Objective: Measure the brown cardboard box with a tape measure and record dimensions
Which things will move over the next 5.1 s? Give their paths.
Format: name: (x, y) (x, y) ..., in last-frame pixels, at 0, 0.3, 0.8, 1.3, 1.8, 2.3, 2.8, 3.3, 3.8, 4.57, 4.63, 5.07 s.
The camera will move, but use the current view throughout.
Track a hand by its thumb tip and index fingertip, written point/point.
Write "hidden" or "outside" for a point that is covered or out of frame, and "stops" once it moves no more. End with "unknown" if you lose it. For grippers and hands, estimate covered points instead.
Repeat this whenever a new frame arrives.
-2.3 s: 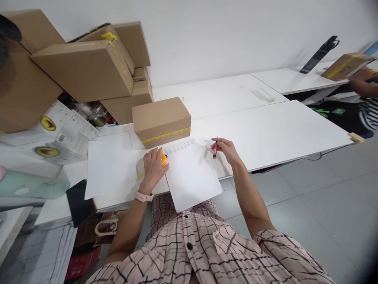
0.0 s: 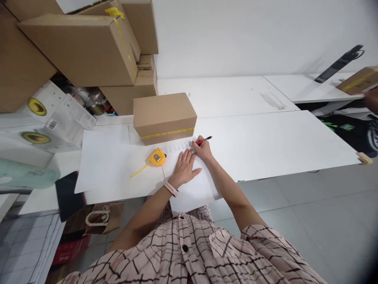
yellow tape measure: (157, 158) (157, 158) (157, 158) (157, 158) (157, 158) (157, 158) (158, 158) (171, 167) (123, 126) (121, 113) (121, 113) (154, 162)
red and black pen: (203, 140) (203, 140) (204, 140) (204, 140) (204, 140) (206, 140) (214, 156) (215, 163) stops
left hand: (201, 168)/(196, 153) (201, 168)/(195, 153) (200, 168)/(195, 153) (201, 168)/(196, 153) (201, 168)/(195, 153) (201, 168)/(195, 153) (164, 163)/(159, 154) (172, 170)/(171, 163) (118, 124)/(115, 118) (119, 103)/(118, 107) (119, 103)/(118, 107) (149, 160)/(158, 150)
right hand: (193, 142)/(198, 145) (193, 143)/(198, 145) (194, 142)/(198, 145) (194, 142)/(199, 145) (195, 142)/(199, 145) (196, 140)/(200, 144) (221, 153)/(214, 146) (179, 160)/(174, 160) (203, 99)/(206, 106) (183, 101)/(188, 106) (183, 101)/(189, 107) (181, 92)/(187, 97)

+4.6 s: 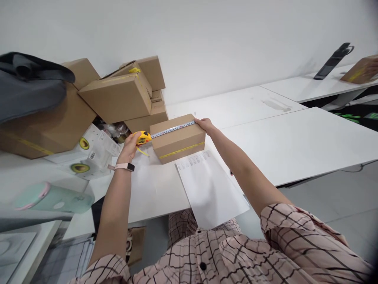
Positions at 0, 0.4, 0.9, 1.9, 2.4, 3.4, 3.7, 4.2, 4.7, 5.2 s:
yellow tape measure: (143, 138) (175, 176) (186, 149) (193, 153) (192, 154) (158, 157) (198, 183) (217, 189) (220, 187) (162, 177)
small brown cardboard box with yellow tape: (177, 139) (177, 139) (177, 139) (177, 139) (177, 139) (188, 139) (188, 141) (187, 143) (187, 143) (190, 146)
left hand: (142, 130)/(141, 133) (174, 173)/(179, 165) (182, 138)/(187, 143) (190, 142)/(193, 147) (190, 147)/(192, 150) (161, 157)/(157, 151) (203, 184)/(196, 172) (226, 190)/(216, 180) (231, 192)/(218, 179) (164, 177)/(157, 169)
right hand: (192, 120)/(198, 124) (190, 114)/(196, 117) (179, 115)/(176, 114) (181, 122)/(175, 120) unknown

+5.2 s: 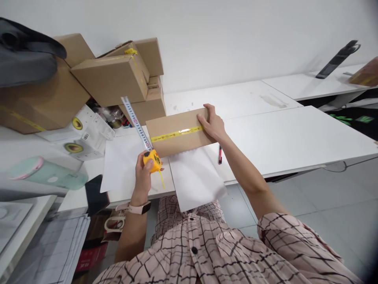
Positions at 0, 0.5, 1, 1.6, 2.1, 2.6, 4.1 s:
yellow tape measure: (152, 161) (151, 151) (183, 196) (162, 138) (159, 119) (156, 119) (156, 119)
red and black pen: (220, 155) (220, 155) (220, 155) (220, 153) (223, 148) (211, 141) (211, 141)
small brown cardboard box with yellow tape: (180, 133) (171, 127) stops
left hand: (153, 159)/(147, 153) (154, 148)/(147, 143) (187, 207)/(188, 188) (171, 147)/(160, 128) (171, 130)/(168, 122) (204, 162)/(204, 154) (204, 162)/(203, 155)
right hand: (199, 115)/(203, 105) (193, 128)/(196, 122) (220, 132)/(213, 132) (220, 148)/(224, 148) (223, 144)/(221, 142) (203, 140)/(204, 143) (202, 144)/(208, 146)

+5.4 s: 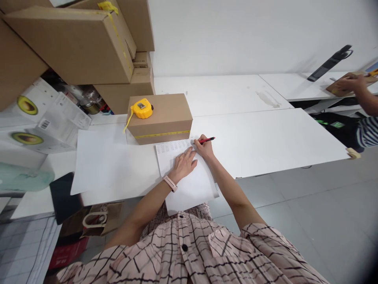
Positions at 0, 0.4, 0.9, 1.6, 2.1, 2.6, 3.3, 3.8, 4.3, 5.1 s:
yellow tape measure: (142, 109) (142, 109) (142, 109) (142, 109) (142, 109) (142, 109) (142, 109) (142, 109) (143, 106) (167, 137)
red and black pen: (205, 140) (205, 141) (205, 141) (206, 140) (206, 140) (206, 140) (206, 140) (209, 145) (206, 151) (206, 156)
left hand: (196, 161)/(195, 152) (196, 161)/(195, 152) (196, 161)/(196, 152) (196, 161)/(196, 152) (196, 161)/(196, 152) (196, 160)/(195, 152) (196, 161)/(196, 152) (195, 161)/(196, 153) (150, 108)/(141, 97) (167, 131)/(168, 128)
right hand: (195, 141)/(200, 143) (195, 141)/(200, 144) (195, 141)/(200, 144) (196, 141)/(201, 144) (196, 141)/(201, 144) (196, 141)/(201, 143) (197, 141)/(202, 144) (204, 140)/(203, 139) (212, 148)/(206, 143) (181, 127)/(177, 129)

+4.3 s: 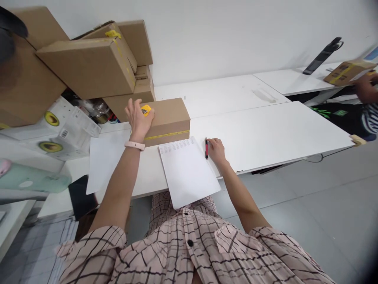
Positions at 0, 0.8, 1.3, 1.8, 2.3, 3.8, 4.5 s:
yellow tape measure: (145, 111) (168, 136) (109, 118) (120, 120) (119, 118) (162, 138) (130, 145)
left hand: (152, 112)/(143, 104) (166, 129)/(168, 128) (107, 107)/(106, 112) (118, 110)/(118, 113) (119, 109)/(119, 113) (157, 125)/(161, 129) (129, 139)/(128, 139)
right hand: (212, 145)/(206, 141) (179, 124)/(176, 128) (188, 94)/(194, 98) (180, 106)/(185, 112) (181, 107)/(184, 113) (157, 109)/(156, 106) (187, 106)/(183, 106)

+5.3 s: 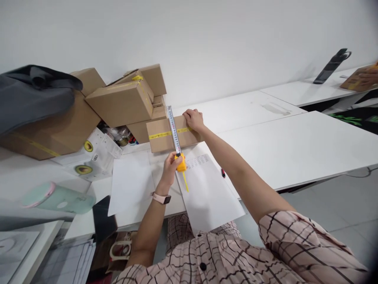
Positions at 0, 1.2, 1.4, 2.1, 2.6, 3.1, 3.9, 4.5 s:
yellow tape measure: (180, 163) (192, 171) (183, 180) (191, 223) (176, 181) (167, 138) stops
red and black pen: (223, 173) (223, 173) (223, 173) (223, 173) (222, 166) (226, 166) (190, 168) (220, 172)
small brown cardboard box with yellow tape: (174, 133) (170, 135) (170, 137) (178, 143) stops
left hand: (182, 157)/(180, 155) (196, 168)/(192, 163) (186, 176)/(184, 169) (196, 234)/(195, 211) (184, 188)/(172, 165) (172, 143)/(170, 134) (181, 189)/(180, 181) (188, 192)/(184, 181)
right hand: (185, 113)/(182, 118) (178, 114)/(183, 119) (179, 116)/(184, 120) (216, 148)/(209, 154) (222, 162)/(222, 162) (226, 160)/(224, 157) (180, 166)/(181, 168) (214, 171)/(213, 165)

